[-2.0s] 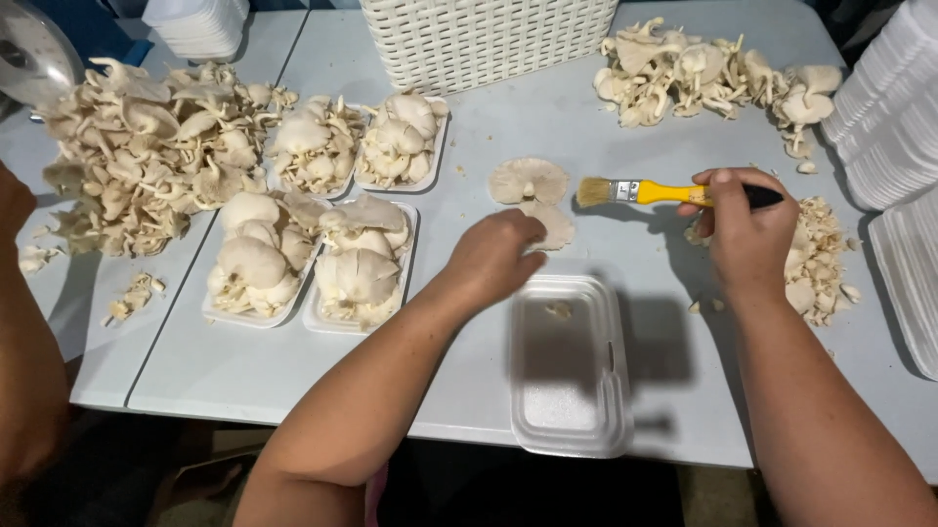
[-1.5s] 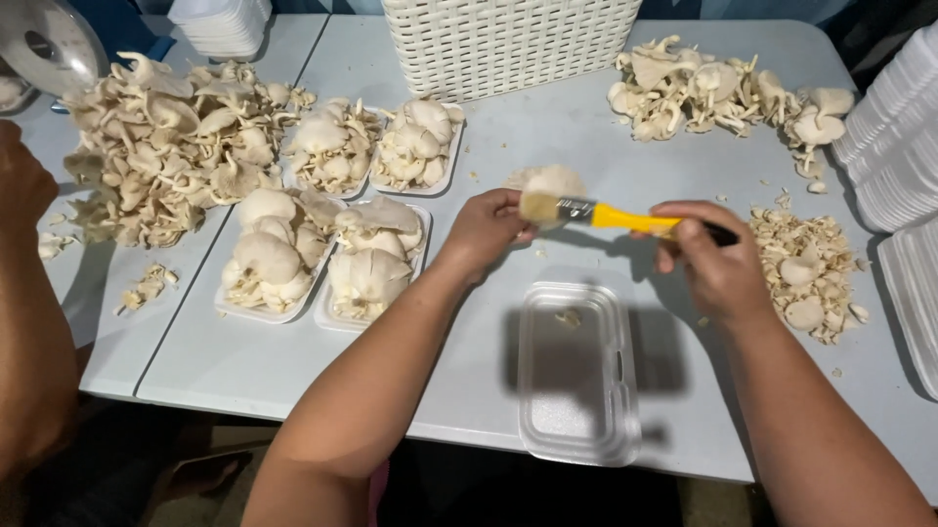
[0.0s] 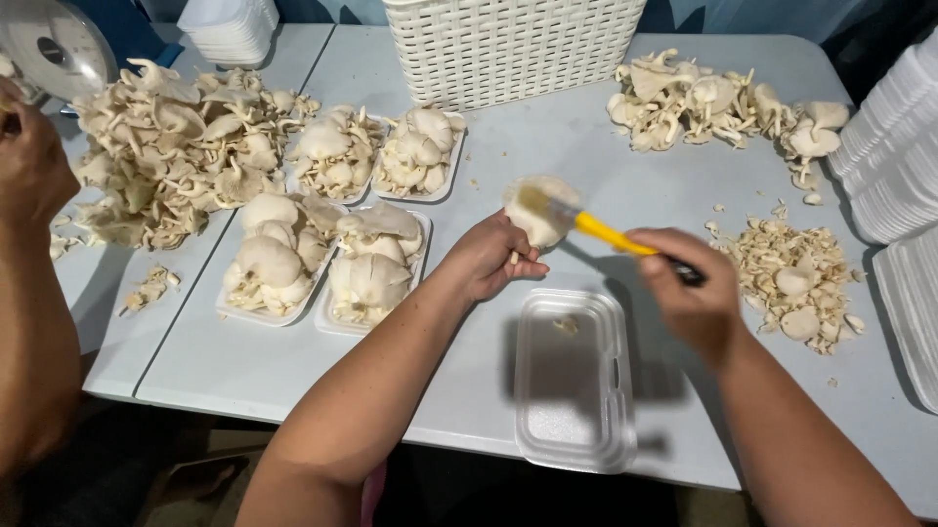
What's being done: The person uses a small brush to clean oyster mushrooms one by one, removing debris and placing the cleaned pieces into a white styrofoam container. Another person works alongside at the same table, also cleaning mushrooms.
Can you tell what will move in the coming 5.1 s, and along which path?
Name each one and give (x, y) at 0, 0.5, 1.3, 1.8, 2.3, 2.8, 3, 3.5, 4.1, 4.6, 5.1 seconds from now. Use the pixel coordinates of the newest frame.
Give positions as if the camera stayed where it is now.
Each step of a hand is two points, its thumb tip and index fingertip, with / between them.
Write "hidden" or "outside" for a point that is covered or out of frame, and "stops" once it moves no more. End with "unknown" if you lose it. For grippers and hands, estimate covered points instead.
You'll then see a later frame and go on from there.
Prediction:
yellow-handled brush: (604, 233) (618, 232) (729, 215) (713, 221) (640, 256) (730, 215) (717, 221) (721, 217) (737, 211) (767, 207) (769, 203)
large oyster mushroom: (539, 211) (534, 197) (563, 296) (613, 302) (522, 257) hidden hidden hidden (528, 250) stops
heap of oyster mushrooms: (711, 105) (711, 105) (711, 105) (711, 105) (711, 105) (711, 105) (711, 105) (715, 111) (679, 132) (714, 121) (713, 125)
left hand: (524, 253)/(535, 221) (517, 228)/(527, 207) (543, 290)/(562, 264) (598, 320)/(616, 294) (516, 275)/(512, 256) (635, 180)/(621, 147) (688, 136)/(658, 52) (663, 139)/(662, 94) (680, 111)/(668, 92) (700, 67)/(703, 63) (703, 96)/(692, 87)
right hand: (645, 254)/(632, 240) (661, 244)/(644, 239) (782, 211)/(760, 214) (756, 211)/(741, 214) (668, 234)/(662, 237) (754, 206)/(754, 212) (722, 210)/(724, 216) (724, 220)/(719, 230) (736, 209)/(738, 229) (759, 216)/(765, 222) (758, 205)/(752, 226)

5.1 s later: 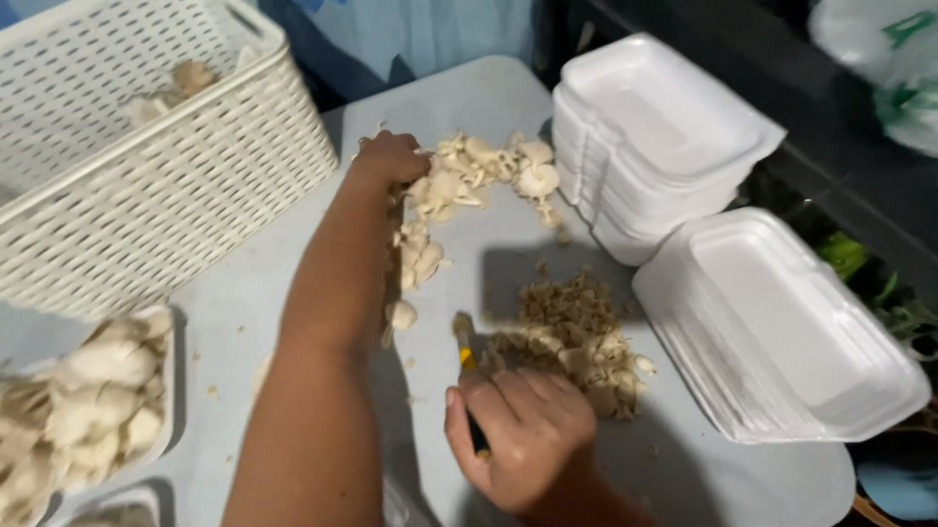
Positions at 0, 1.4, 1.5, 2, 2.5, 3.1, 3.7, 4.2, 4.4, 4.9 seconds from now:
yellow-handled brush: (469, 369) (484, 370) (483, 376) (490, 378) (478, 395) (492, 388) (490, 394) (519, 347) stops
heap of oyster mushrooms: (443, 193) (422, 232) (408, 249) (346, 283) (390, 295) (348, 288) (394, 267) (342, 250) stops
left hand: (423, 162)/(415, 148) (402, 188)/(394, 196) (396, 204)/(391, 196) (570, 201)/(544, 155) (450, 278)/(426, 240) (582, 223)/(562, 157) (453, 242)/(447, 230) (485, 142)/(476, 139) (497, 188)/(473, 176) (410, 325)/(416, 308)
right hand: (452, 391)/(466, 401) (470, 392)/(475, 398) (468, 402)/(477, 400) (482, 412)/(489, 403) (470, 416)/(486, 430) (483, 413)/(495, 420) (475, 420)/(484, 401) (507, 371)/(510, 361) (510, 369)/(514, 371) (526, 345)/(524, 341)

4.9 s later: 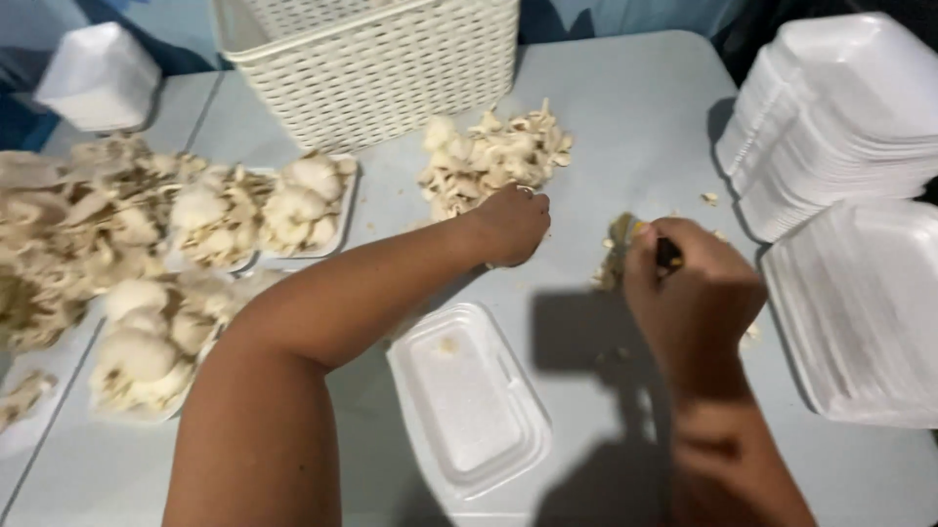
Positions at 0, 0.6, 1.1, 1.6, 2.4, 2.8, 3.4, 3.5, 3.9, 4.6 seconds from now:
yellow-handled brush: (645, 236) (650, 231) (632, 232) (570, 230) (459, 216) (474, 241) (466, 258) (460, 266) (462, 269) (474, 258)
heap of oyster mushrooms: (491, 161) (517, 197) (510, 203) (483, 186) stops
small oyster mushroom: hidden hidden hidden hidden hidden (390, 246) (402, 238) (393, 241) (418, 299) (428, 302)
left hand: (527, 235)/(535, 227) (577, 123)/(555, 83) (553, 195)/(553, 190) (428, 230)/(434, 207) (447, 282)/(434, 267) (385, 255)/(390, 234) (395, 245)/(395, 227) (389, 252)/(389, 217) (398, 250)/(394, 221) (423, 309)/(448, 292)
right hand: (657, 230)/(653, 230) (651, 232)/(659, 232) (627, 229)/(633, 239) (584, 242)/(584, 231) (482, 226)/(479, 214) (505, 247)/(492, 237) (507, 263)/(495, 255) (495, 264)/(486, 260) (493, 271)/(478, 267) (501, 254)/(490, 253)

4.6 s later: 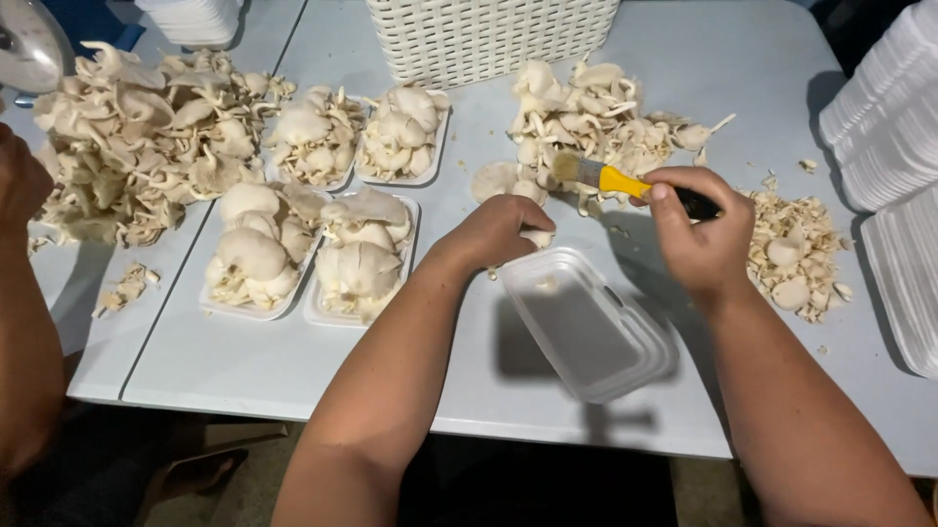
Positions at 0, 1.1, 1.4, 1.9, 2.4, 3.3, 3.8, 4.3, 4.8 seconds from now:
yellow-handled brush: (627, 183) (648, 169) (670, 159) (720, 143) (714, 147) (653, 166) (673, 158) (624, 178) (648, 176)
small oyster mushroom: (536, 237) (573, 285) (576, 299) stops
left hand: (532, 243)/(558, 229) (560, 287)/(586, 270) (534, 267)/(536, 250) (556, 209)/(557, 209) (575, 186)/(582, 177) (528, 258)/(564, 265) (513, 175)/(502, 168) (516, 169)/(521, 156) (505, 163)/(507, 154)
right hand: (659, 178)/(645, 178) (671, 169)/(663, 168) (705, 159)/(692, 155) (756, 145)/(745, 143) (750, 148)/(737, 147) (703, 148)/(686, 158) (711, 151)/(702, 149) (676, 159)/(661, 164) (696, 162)/(679, 166)

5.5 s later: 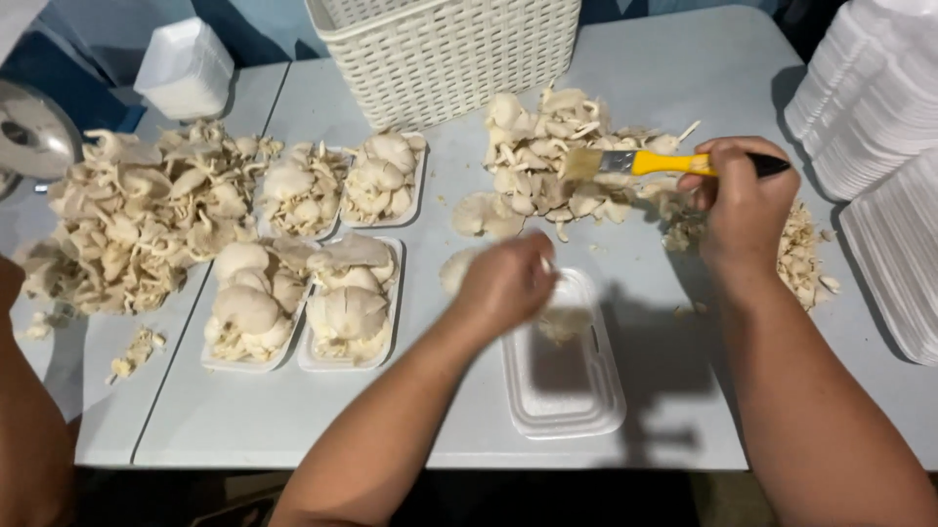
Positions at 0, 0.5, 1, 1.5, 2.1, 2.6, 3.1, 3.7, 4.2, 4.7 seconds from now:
yellow-handled brush: (667, 162) (791, 97) (813, 103) (683, 143) (583, 198) (572, 206) (567, 215) (580, 195) (584, 195) (582, 223)
round-capped oyster mushroom: hidden hidden (681, 185) (521, 192) (478, 196) (482, 188) (497, 214) (493, 208) stops
left hand: (552, 275)/(549, 264) (620, 259)/(615, 254) (674, 203)/(682, 197) (517, 199)/(515, 191) (484, 209)/(472, 191) (484, 202)/(481, 180) (492, 226)/(504, 199) (475, 197)/(474, 198) (463, 194)/(461, 196) (467, 194)/(462, 194)
right hand: (719, 149)/(701, 156) (832, 107)/(827, 99) (845, 108)/(834, 105) (741, 132)/(724, 136) (626, 183)/(613, 182) (612, 190)/(602, 194) (596, 201)/(583, 201) (629, 181)/(613, 181) (616, 190)/(603, 190) (618, 217)/(603, 221)

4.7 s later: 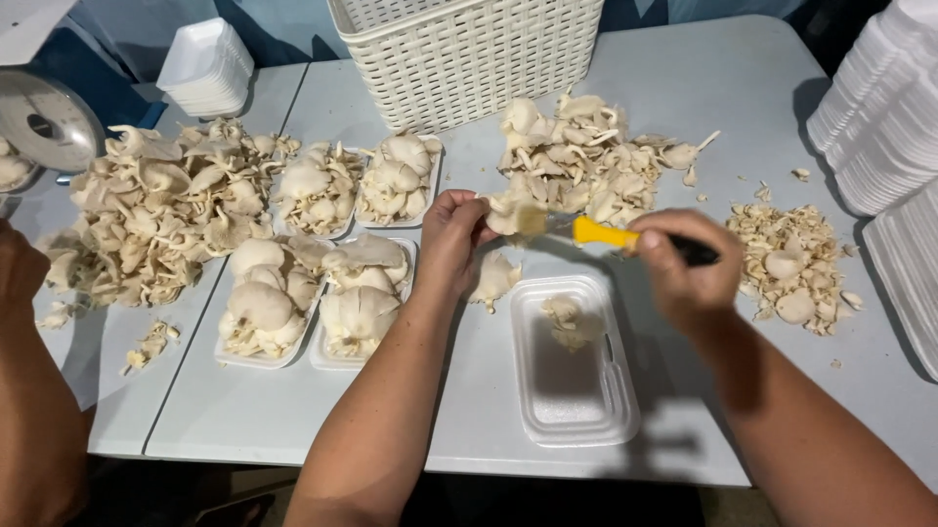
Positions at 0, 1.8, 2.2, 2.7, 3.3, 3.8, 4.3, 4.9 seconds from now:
yellow-handled brush: (604, 234) (709, 418) (638, 197) (625, 212) (661, 201) (739, 161) (815, 130) (810, 137)
small oyster mushroom: hidden (515, 237) (529, 238) (520, 235) (547, 305) hidden hidden hidden
left hand: (487, 201)/(481, 202) (515, 235)/(522, 235) (521, 232)/(529, 224) (518, 219)/(512, 228) (533, 316)/(553, 309) (515, 294)/(537, 292) (671, 161)/(678, 149) (610, 177)/(641, 151)
right hand: (641, 230)/(625, 233) (699, 364)/(772, 392) (715, 168)/(680, 185) (693, 176)/(660, 197) (725, 162)/(706, 184) (837, 135)/(813, 154) (906, 129)/(867, 143) (900, 130)/(856, 141)

